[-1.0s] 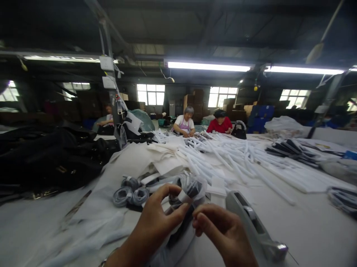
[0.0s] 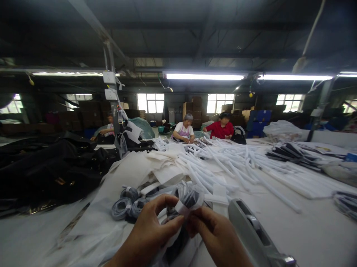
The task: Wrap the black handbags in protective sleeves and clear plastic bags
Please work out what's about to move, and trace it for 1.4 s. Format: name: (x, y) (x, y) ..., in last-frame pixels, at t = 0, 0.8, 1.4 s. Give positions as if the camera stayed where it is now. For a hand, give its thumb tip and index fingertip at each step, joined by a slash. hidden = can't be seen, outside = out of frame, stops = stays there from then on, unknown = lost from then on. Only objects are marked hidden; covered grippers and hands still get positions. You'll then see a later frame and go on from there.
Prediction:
left hand: (181, 217)/(182, 205) (189, 220)/(184, 211) (192, 224)/(187, 213)
right hand: (189, 215)/(185, 223) (191, 218)/(184, 216) (190, 216)/(188, 201)

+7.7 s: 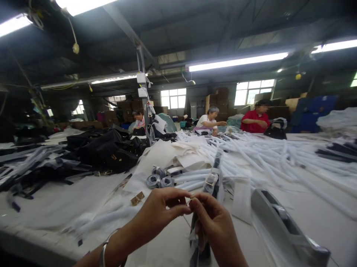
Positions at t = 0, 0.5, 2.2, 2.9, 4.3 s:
black handbag with wrapped handle: (206, 219) (206, 219) (206, 219) (203, 212) (203, 214)
hang tag with string: (195, 234) (218, 242) (213, 226) hidden (210, 214)
left hand: (192, 208)/(193, 198) (204, 199)/(205, 193) (208, 200)/(207, 198) (207, 192)/(210, 190) (208, 203)/(213, 186)
right hand: (192, 200)/(190, 202) (227, 204)/(208, 205) unknown

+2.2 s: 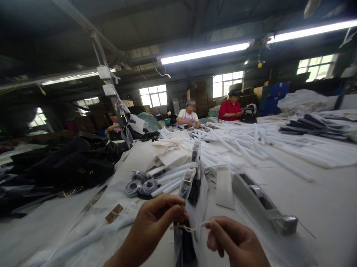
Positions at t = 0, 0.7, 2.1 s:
black handbag with wrapped handle: (189, 219) (182, 214) (178, 220)
hang tag with string: (187, 234) hidden (183, 219)
left hand: (180, 203)/(180, 200) (183, 191)/(188, 187) (181, 206)/(184, 186)

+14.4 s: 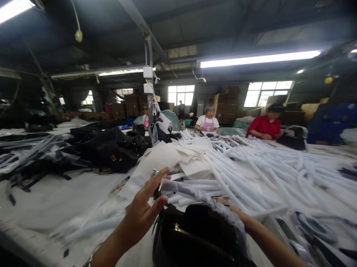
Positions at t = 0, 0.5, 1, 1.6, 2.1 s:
black handbag with wrapped handle: (198, 237) (205, 262) outside outside (192, 260)
left hand: (166, 194)/(166, 169) (179, 199)/(183, 193) (169, 212)/(180, 208) (176, 214)/(185, 204) (168, 188)/(181, 188)
right hand: (212, 201)/(210, 216) (231, 221)/(226, 193) (198, 210)/(185, 202) (221, 200)/(197, 185) (235, 200)/(218, 182)

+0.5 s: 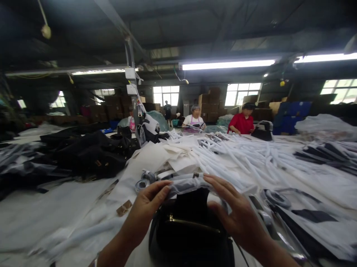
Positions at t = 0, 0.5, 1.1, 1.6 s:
black handbag with wrapped handle: (190, 230) (172, 242) (174, 241) (181, 234)
left hand: (167, 187)/(170, 182) (159, 199)/(169, 196) (165, 199)/(173, 192) (157, 180)/(169, 180)
right hand: (209, 197)/(204, 176) (183, 193)/(172, 188) (202, 182)/(182, 174) (213, 181)/(200, 170)

